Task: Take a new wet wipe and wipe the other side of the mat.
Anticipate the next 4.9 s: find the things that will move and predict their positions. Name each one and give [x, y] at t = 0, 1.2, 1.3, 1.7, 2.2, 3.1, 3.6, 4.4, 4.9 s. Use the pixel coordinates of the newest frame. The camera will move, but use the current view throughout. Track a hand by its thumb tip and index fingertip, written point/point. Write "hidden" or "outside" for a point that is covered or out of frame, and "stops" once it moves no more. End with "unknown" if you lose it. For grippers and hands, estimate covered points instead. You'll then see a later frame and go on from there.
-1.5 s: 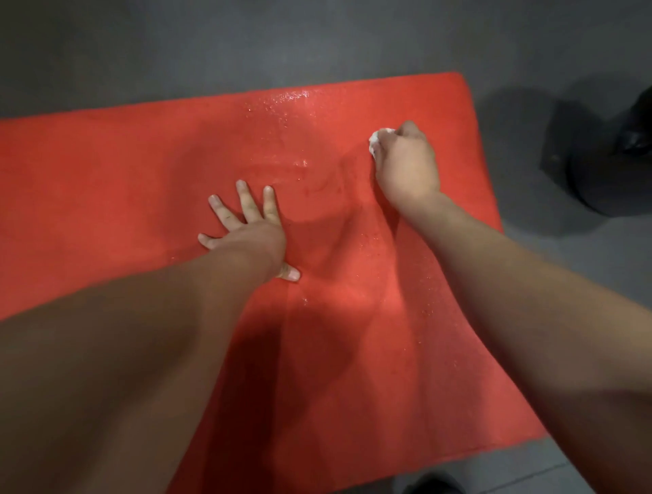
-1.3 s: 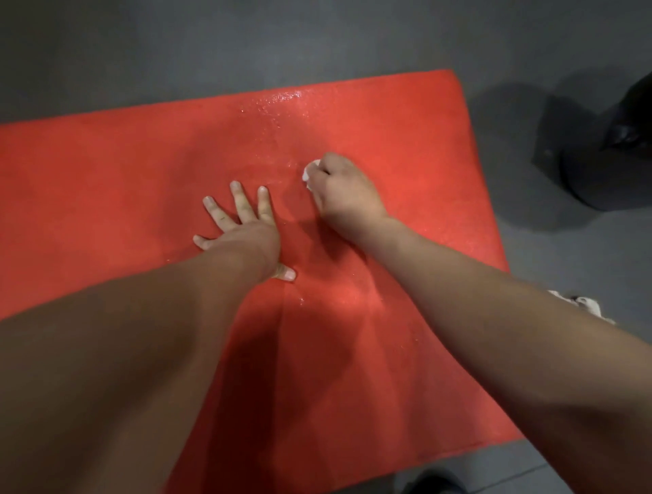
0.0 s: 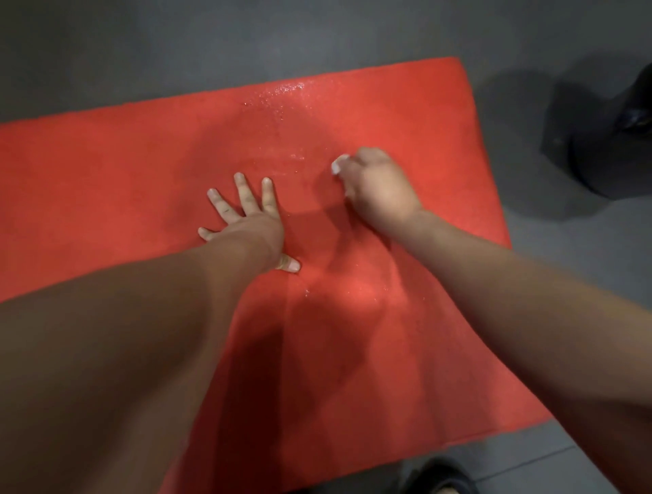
crumpled white wet wipe: [339, 164] [336, 212] [360, 185] [327, 214] [398, 179] [388, 233] [388, 261] [340, 265] [329, 270]
left hand: [303, 272]/[268, 180] [301, 274]/[269, 179] [302, 273]/[268, 178] [302, 273]/[268, 179] [301, 273]/[269, 179] [299, 272]/[267, 177] [316, 355]/[281, 258] [309, 355]/[278, 253] [309, 353]/[278, 253]
right hand: [348, 174]/[346, 173] [353, 223]/[342, 221] [374, 197]/[363, 193] [342, 222]/[333, 222] [405, 190]/[401, 186] [396, 247]/[390, 241] [397, 275]/[389, 262] [360, 284]/[343, 277] [354, 287]/[336, 279]

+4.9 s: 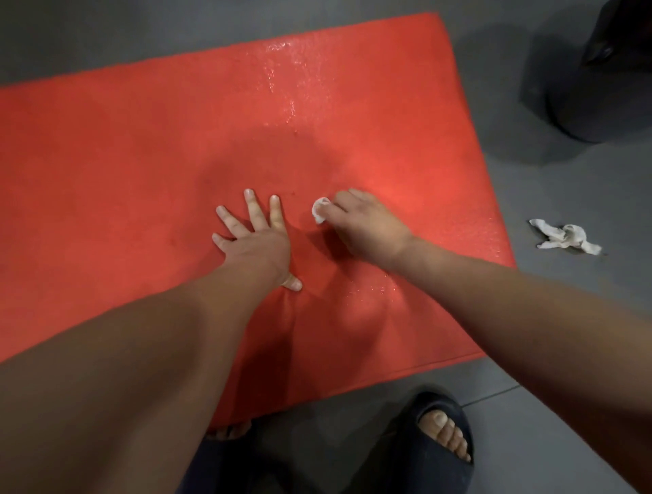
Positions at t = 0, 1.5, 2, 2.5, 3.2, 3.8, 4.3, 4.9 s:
crumpled white wet wipe: [320, 210] [391, 200] [404, 161] [397, 204] [364, 279] [369, 306] [426, 289] [440, 281]
left hand: [304, 289]/[273, 196] [302, 292]/[275, 196] [305, 289]/[273, 194] [301, 288]/[274, 194] [321, 312]/[305, 248] [337, 347]/[314, 261] [311, 338]/[294, 290] [342, 367]/[322, 281]
right hand: [344, 225]/[327, 219] [399, 221]/[392, 209] [412, 173]/[411, 168] [408, 220]/[402, 211] [375, 297]/[367, 288] [384, 324]/[372, 314] [434, 295]/[429, 284] [445, 299]/[439, 286]

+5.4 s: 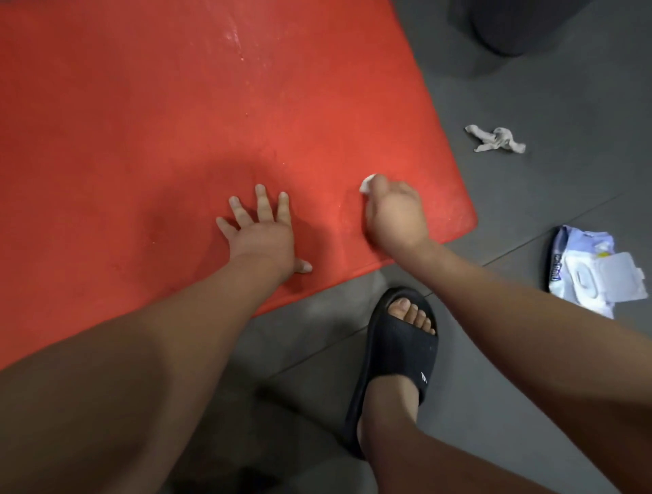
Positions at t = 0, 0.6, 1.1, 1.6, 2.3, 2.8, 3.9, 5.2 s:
crumpled white wet wipe: [368, 184] [322, 214] [329, 240] [369, 256] [399, 223] [409, 216] [358, 218] [428, 219]
left hand: [312, 266]/[281, 191] [310, 266]/[279, 192] [308, 267]/[280, 194] [305, 270]/[281, 196] [320, 280]/[289, 201] [321, 282]/[291, 202] [305, 290]/[290, 206] [305, 289]/[290, 204]
right hand: [376, 198]/[374, 192] [341, 228]/[330, 221] [343, 260]/[332, 251] [374, 266]/[375, 255] [420, 208]/[420, 198] [413, 226]/[411, 223] [364, 238]/[357, 218] [437, 215]/[444, 224]

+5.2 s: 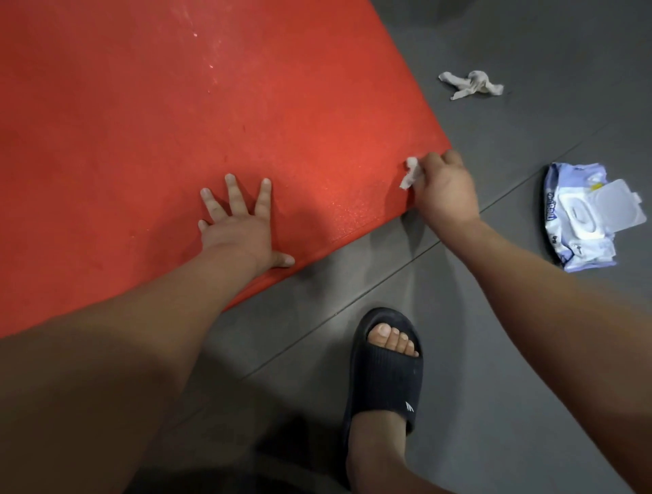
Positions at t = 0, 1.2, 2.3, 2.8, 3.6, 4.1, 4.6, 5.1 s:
crumpled white wet wipe: [412, 172] [317, 208] [258, 205] [243, 211] [307, 125] [288, 134] [313, 104] [249, 166]
left hand: [296, 262]/[266, 177] [226, 280]/[202, 201] [223, 280]/[199, 202] [224, 280]/[198, 199] [210, 201]/[166, 136] [209, 198]/[169, 123] stops
right hand: [419, 167]/[428, 175] [323, 220]/[324, 215] [268, 220]/[262, 210] [252, 218]/[249, 213] [307, 122]/[321, 132] [281, 129]/[293, 132] [316, 106]/[327, 109] [259, 177]/[257, 172]

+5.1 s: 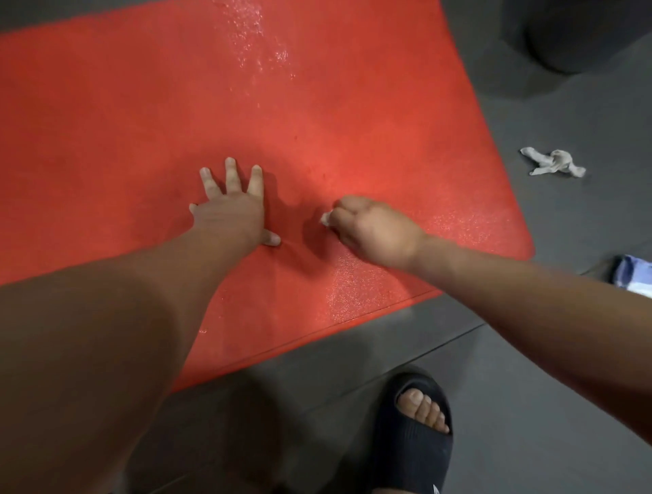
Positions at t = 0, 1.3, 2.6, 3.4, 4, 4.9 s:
crumpled white wet wipe: [327, 218] [304, 194] [284, 161] [263, 141] [307, 62] [344, 150]
left hand: [279, 242]/[256, 165] [278, 242]/[256, 165] [279, 238]/[255, 165] [279, 239]/[255, 165] [278, 240]/[253, 164] [263, 230]/[233, 166]
right hand: [335, 231]/[334, 225] [309, 201]/[305, 198] [284, 163]/[288, 162] [265, 147]/[266, 145] [309, 65]/[317, 74] [351, 152]/[352, 153]

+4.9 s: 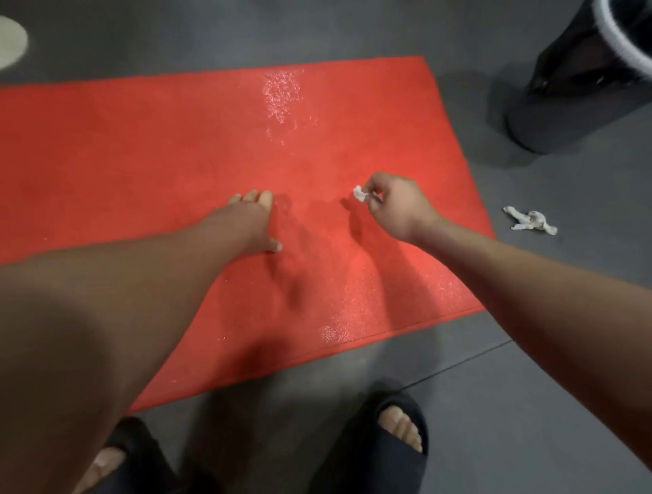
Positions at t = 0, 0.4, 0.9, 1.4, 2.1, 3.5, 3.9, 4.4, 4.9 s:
crumpled white wet wipe: [361, 194] [325, 142] [283, 146] [295, 119] [324, 95] [302, 72] [312, 58] [264, 67] [270, 58]
left hand: [285, 253]/[265, 199] [268, 159]/[249, 136] [254, 153]/[244, 132] stops
right hand: [367, 195]/[367, 196] [318, 139]/[326, 142] [287, 146]/[287, 150] [300, 121]/[299, 123] [324, 87]/[330, 86] [307, 81]/[302, 81] [317, 67]/[315, 71] [270, 72]/[269, 77] [278, 64]/[270, 66]

